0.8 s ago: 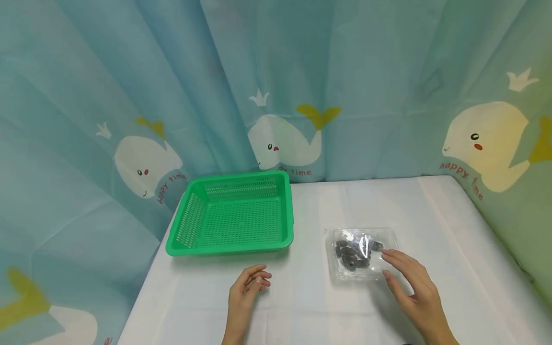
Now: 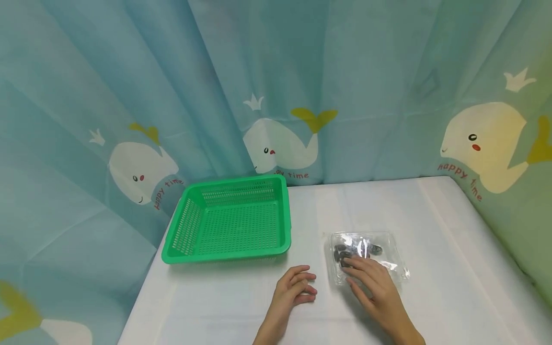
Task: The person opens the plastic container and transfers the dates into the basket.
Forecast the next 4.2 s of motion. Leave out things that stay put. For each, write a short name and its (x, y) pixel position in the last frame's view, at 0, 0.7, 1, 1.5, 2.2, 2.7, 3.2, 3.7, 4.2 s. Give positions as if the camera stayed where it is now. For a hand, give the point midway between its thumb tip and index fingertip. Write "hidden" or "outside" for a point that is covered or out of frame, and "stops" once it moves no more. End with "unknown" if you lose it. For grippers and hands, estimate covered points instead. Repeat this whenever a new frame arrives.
left hand: (308, 275) (332, 277) (335, 278) (337, 278) (334, 274) stops
right hand: (346, 278) (342, 286) (343, 287) (340, 285) (336, 282) (335, 278) (335, 280) (343, 283) (354, 285)

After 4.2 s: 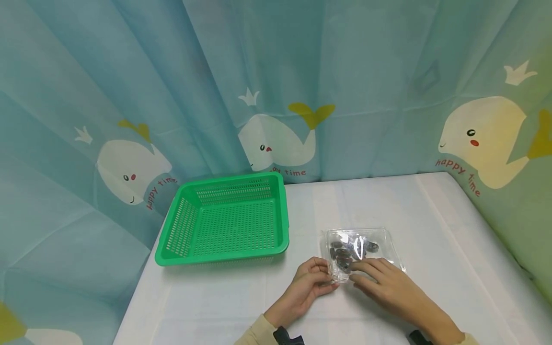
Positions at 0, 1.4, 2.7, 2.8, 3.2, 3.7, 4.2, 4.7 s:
left hand: (332, 272) (330, 271) (330, 270) (330, 270) (330, 270) (329, 270) (329, 269) (325, 260)
right hand: (354, 284) (384, 281) (401, 279) (400, 278) (398, 275) (398, 275) (400, 272) (401, 278)

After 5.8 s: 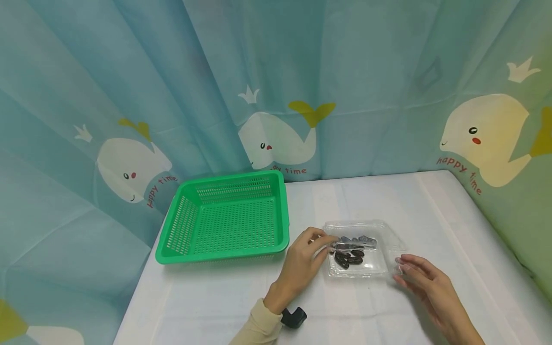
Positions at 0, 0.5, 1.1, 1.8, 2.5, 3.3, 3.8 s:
clear plastic clamshell container: (361, 248) (357, 242) (354, 230) (347, 219) stops
left hand: (334, 244) (328, 212) (321, 202) (318, 202) (317, 204) (335, 207) (355, 225)
right hand: (403, 264) (396, 256) (391, 245) (383, 233) stops

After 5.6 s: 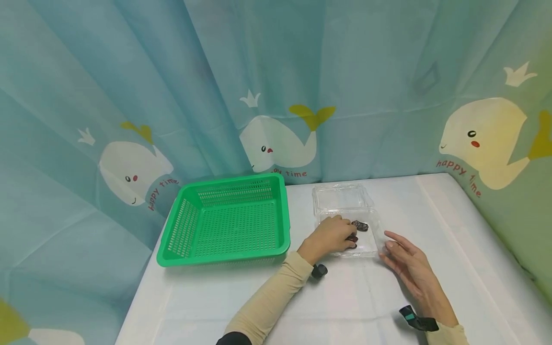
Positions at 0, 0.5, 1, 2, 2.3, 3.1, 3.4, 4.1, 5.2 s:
dark brown date: (353, 238) (352, 238) (352, 239) (359, 253) (360, 259) (314, 218) (291, 197) (273, 194) (271, 204)
left hand: (354, 243) (354, 244) (356, 243) (363, 256) (364, 264) (317, 217) (293, 193) (270, 192) (272, 199)

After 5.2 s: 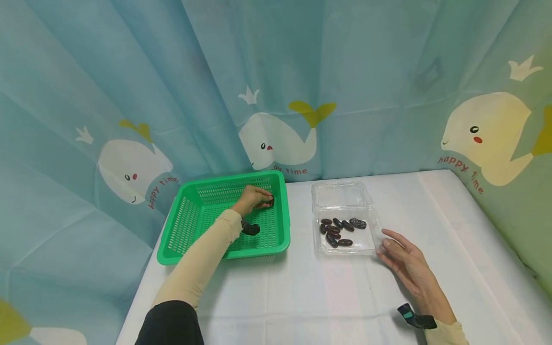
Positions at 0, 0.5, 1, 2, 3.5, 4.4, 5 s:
left hand: (272, 197) (271, 201) (267, 197) (292, 196) (350, 241) stops

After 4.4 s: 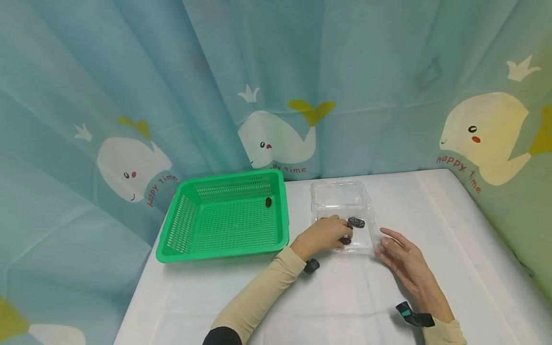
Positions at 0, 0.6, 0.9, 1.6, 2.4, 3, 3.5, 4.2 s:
dark brown date: (345, 241) (346, 241) (347, 242) (344, 227) (304, 194) (276, 184) (261, 191) (258, 201)
left hand: (347, 245) (347, 244) (347, 245) (344, 230) (306, 198) (276, 182) (262, 189) (259, 198)

